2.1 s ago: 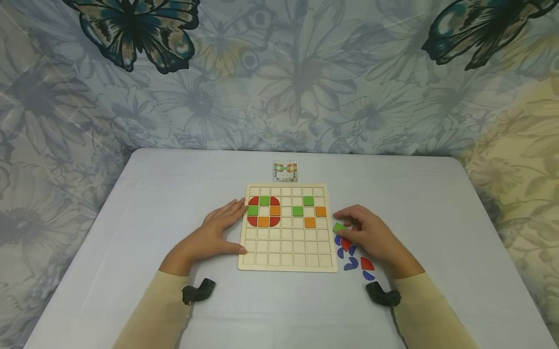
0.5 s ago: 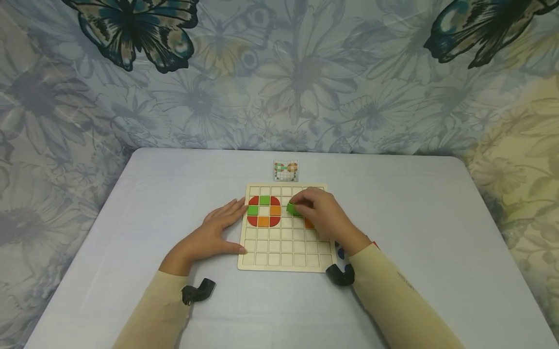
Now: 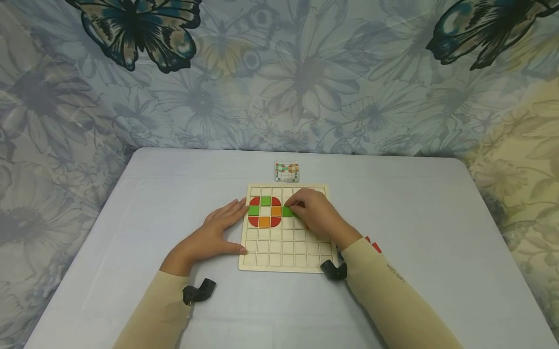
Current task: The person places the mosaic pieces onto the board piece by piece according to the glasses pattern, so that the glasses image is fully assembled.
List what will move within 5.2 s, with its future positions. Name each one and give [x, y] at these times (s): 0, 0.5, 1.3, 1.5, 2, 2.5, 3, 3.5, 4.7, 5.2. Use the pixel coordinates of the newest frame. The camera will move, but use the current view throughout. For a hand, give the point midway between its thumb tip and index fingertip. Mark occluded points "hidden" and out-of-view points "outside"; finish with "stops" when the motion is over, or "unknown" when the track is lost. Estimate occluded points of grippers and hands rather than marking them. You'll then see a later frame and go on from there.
red quarter-circle tile: [348, 245] [348, 245] [348, 245] [348, 245] [347, 242] [351, 239] [354, 222] [334, 208] [298, 203] [299, 202]
right hand: [295, 208] [302, 188] [370, 199] [365, 214] [354, 241] [355, 240] [358, 224] [337, 211] [307, 196] [313, 181]

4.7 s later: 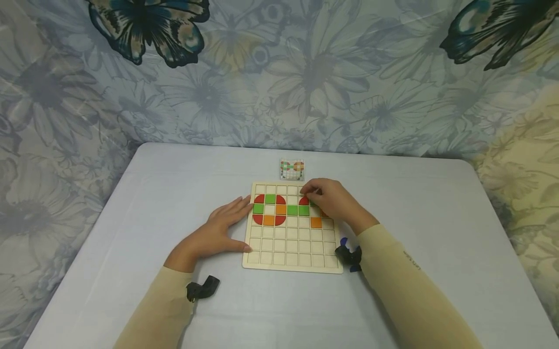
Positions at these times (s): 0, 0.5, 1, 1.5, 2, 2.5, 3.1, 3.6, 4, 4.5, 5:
red quarter-circle tile: [372, 246] [372, 246] [372, 246] [372, 246] [372, 246] [377, 240] [377, 225] [349, 211] [329, 202] stops
right hand: [312, 195] [320, 180] [367, 180] [394, 216] [378, 242] [380, 242] [379, 225] [354, 212] [337, 200] [335, 197] [342, 191]

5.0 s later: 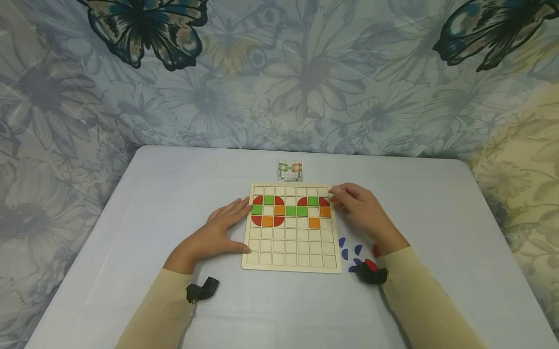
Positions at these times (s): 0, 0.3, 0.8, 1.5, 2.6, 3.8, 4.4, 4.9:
red quarter-circle tile: [376, 250] [376, 250] [376, 250] [376, 250] [376, 241] [310, 224] [300, 222] [302, 221]
right hand: [340, 191] [366, 188] [403, 210] [387, 246] [384, 243] [318, 227] [311, 221] [311, 222]

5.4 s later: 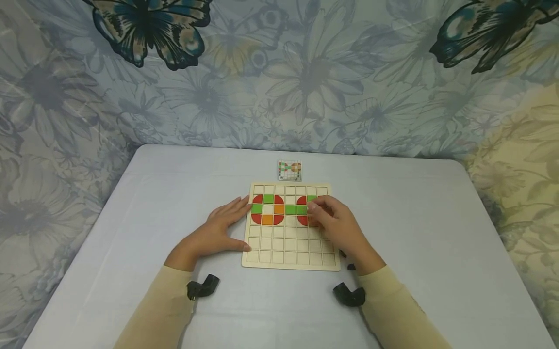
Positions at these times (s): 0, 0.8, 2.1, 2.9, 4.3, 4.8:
red quarter-circle tile: [369, 263] [369, 263] [370, 260] [358, 228] [326, 223] [324, 222]
right hand: [316, 206] [384, 211] [376, 264] [362, 231] [335, 220] [330, 224]

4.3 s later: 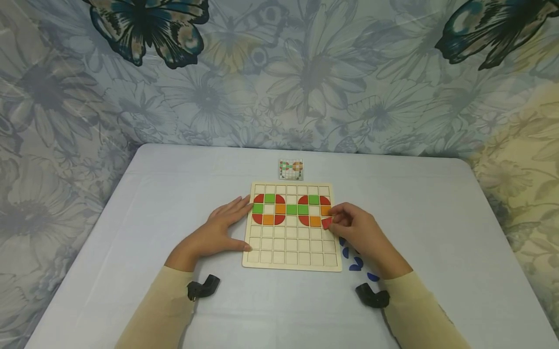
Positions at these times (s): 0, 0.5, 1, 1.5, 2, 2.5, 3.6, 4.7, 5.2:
right hand: [337, 220] [332, 224] [331, 220] [332, 222] [338, 221] [337, 223] [375, 218] [368, 252] [363, 243]

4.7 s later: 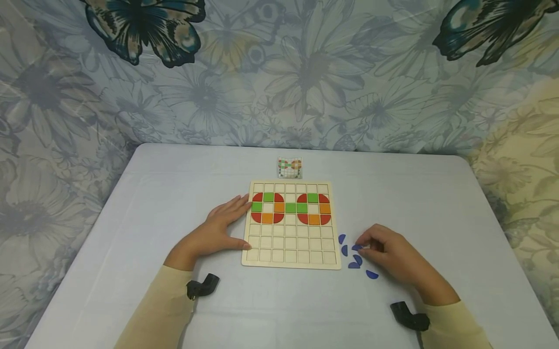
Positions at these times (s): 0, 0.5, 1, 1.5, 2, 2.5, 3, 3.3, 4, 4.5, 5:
blue semicircle tile: [357, 246] [354, 239] [336, 230] [326, 231] stops
right hand: [367, 250] [362, 241] [345, 232] [336, 231] [336, 234] [351, 224] [349, 239] [351, 242] [357, 243] [356, 244] [341, 241]

